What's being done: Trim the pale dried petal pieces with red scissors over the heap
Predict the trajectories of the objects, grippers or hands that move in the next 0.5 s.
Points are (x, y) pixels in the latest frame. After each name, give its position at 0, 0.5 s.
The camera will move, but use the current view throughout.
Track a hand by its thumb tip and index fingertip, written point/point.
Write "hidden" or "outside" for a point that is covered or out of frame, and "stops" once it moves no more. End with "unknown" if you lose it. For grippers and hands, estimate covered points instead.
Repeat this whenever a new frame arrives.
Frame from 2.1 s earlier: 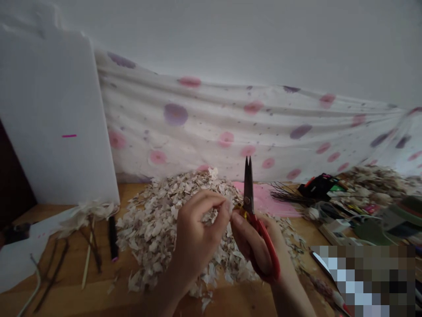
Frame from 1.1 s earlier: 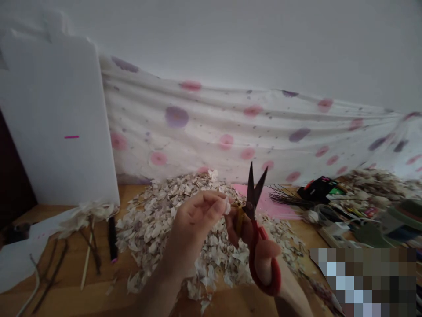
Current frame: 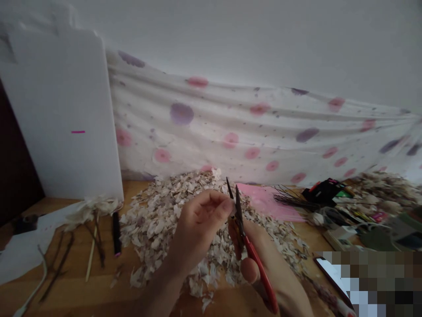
right hand: (252, 270)/(228, 243) (258, 276)/(224, 240)

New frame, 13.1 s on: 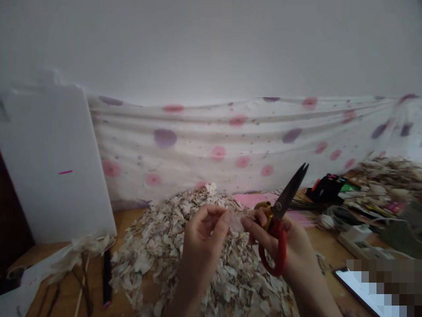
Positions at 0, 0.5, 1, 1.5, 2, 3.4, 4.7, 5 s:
scissors with red and yellow handles: (276, 220) (272, 222) (272, 225) (268, 226) (268, 226) (278, 212) (236, 241) (232, 241)
pale dried petal piece: (236, 221) (236, 226) (238, 225) (236, 228) (236, 228) (219, 208) (212, 208) (209, 209)
left hand: (231, 215)/(229, 218) (228, 214)/(229, 226) (230, 216)/(231, 216) (231, 216)/(230, 224) (229, 214)/(228, 224) (214, 206)/(215, 215) (209, 206)/(210, 218) (204, 204)/(204, 219)
right hand: (240, 222)/(262, 230) (236, 229)/(258, 231) (240, 227)/(261, 232) (237, 230)/(259, 236) (238, 228)/(259, 235) (254, 224)/(248, 222) (220, 275)/(229, 253) (226, 275)/(232, 255)

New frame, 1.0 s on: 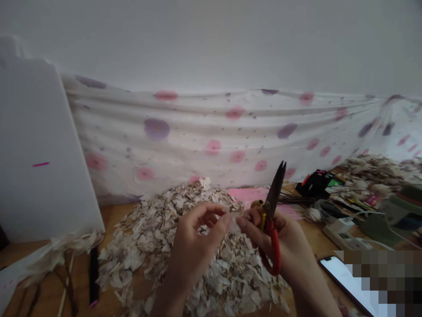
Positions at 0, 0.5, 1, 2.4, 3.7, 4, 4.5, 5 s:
scissors with red and yellow handles: (269, 222) (265, 222) (265, 222) (276, 209) (231, 238) (227, 240) (237, 236) (238, 241)
pale dried petal piece: (234, 222) (232, 225) (232, 225) (214, 204) (207, 205) (204, 206) (198, 208) (215, 221)
left hand: (227, 213)/(227, 213) (227, 212)/(226, 220) (225, 211)/(224, 220) (209, 202)/(210, 212) (205, 203)/(205, 216) (199, 202)/(199, 218) (194, 204)/(195, 216) (212, 216)/(209, 226)
right hand: (236, 224)/(257, 229) (233, 228)/(255, 233) (234, 225)/(255, 231) (252, 222)/(244, 218) (214, 276)/(223, 250) (222, 279)/(226, 252) (207, 255)/(239, 246) (215, 275)/(218, 236)

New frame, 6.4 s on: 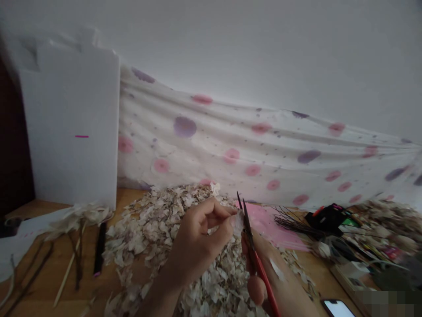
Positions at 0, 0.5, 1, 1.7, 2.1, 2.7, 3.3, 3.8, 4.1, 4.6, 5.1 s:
scissors with red and yellow handles: (253, 250) (271, 245) (281, 241) (258, 248) (246, 251) (248, 253) (248, 251) (249, 252) (250, 254) (251, 252) (254, 254)
pale dried petal piece: (238, 222) (238, 222) (256, 233) (243, 212) (234, 207) (238, 209) (237, 209) (233, 214) (231, 215) (235, 219) (237, 226)
left hand: (236, 217)/(232, 226) (236, 215)/(234, 224) (247, 218)/(256, 234) (241, 211)/(235, 216) (234, 204)/(228, 210) (236, 208)/(231, 215) (233, 207)/(229, 214) (230, 210)/(225, 216) (228, 211)/(222, 217) (235, 218)/(229, 223) (237, 225)/(230, 228)
right hand: (234, 254)/(236, 253) (247, 238)/(255, 260) (253, 237)/(259, 257) unknown

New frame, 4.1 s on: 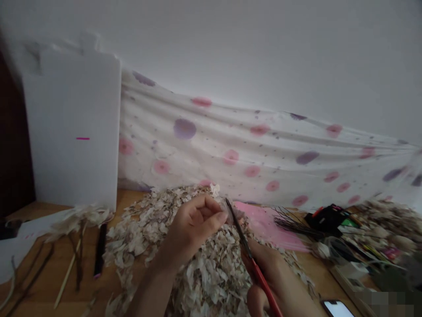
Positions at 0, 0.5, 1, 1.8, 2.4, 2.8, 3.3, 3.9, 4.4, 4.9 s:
scissors with red and yellow handles: (249, 254) (251, 252) (253, 254) (271, 253) (255, 255) (253, 255) (290, 249) (295, 250) (279, 244) (292, 236)
pale dried petal piece: (231, 216) (234, 220) (236, 226) (235, 224) (242, 224) (240, 224) (241, 223) (259, 232) (252, 233) (240, 223)
left hand: (228, 211)/(222, 218) (235, 218)/(229, 223) (236, 225)/(230, 228) (236, 223)/(231, 229) (242, 220)/(236, 226) (240, 220)/(235, 225) (243, 221)/(239, 228) (254, 229)/(260, 230) (253, 227)/(250, 240) (236, 215)/(236, 223)
right hand: (234, 251)/(238, 270) (245, 298)/(242, 238) (235, 278)/(228, 246) (257, 269)/(247, 253) (233, 282)/(226, 228) (227, 281)/(229, 252) (259, 236)/(256, 254) (261, 240)/(252, 249) (266, 235)/(248, 255) (271, 236)/(266, 229)

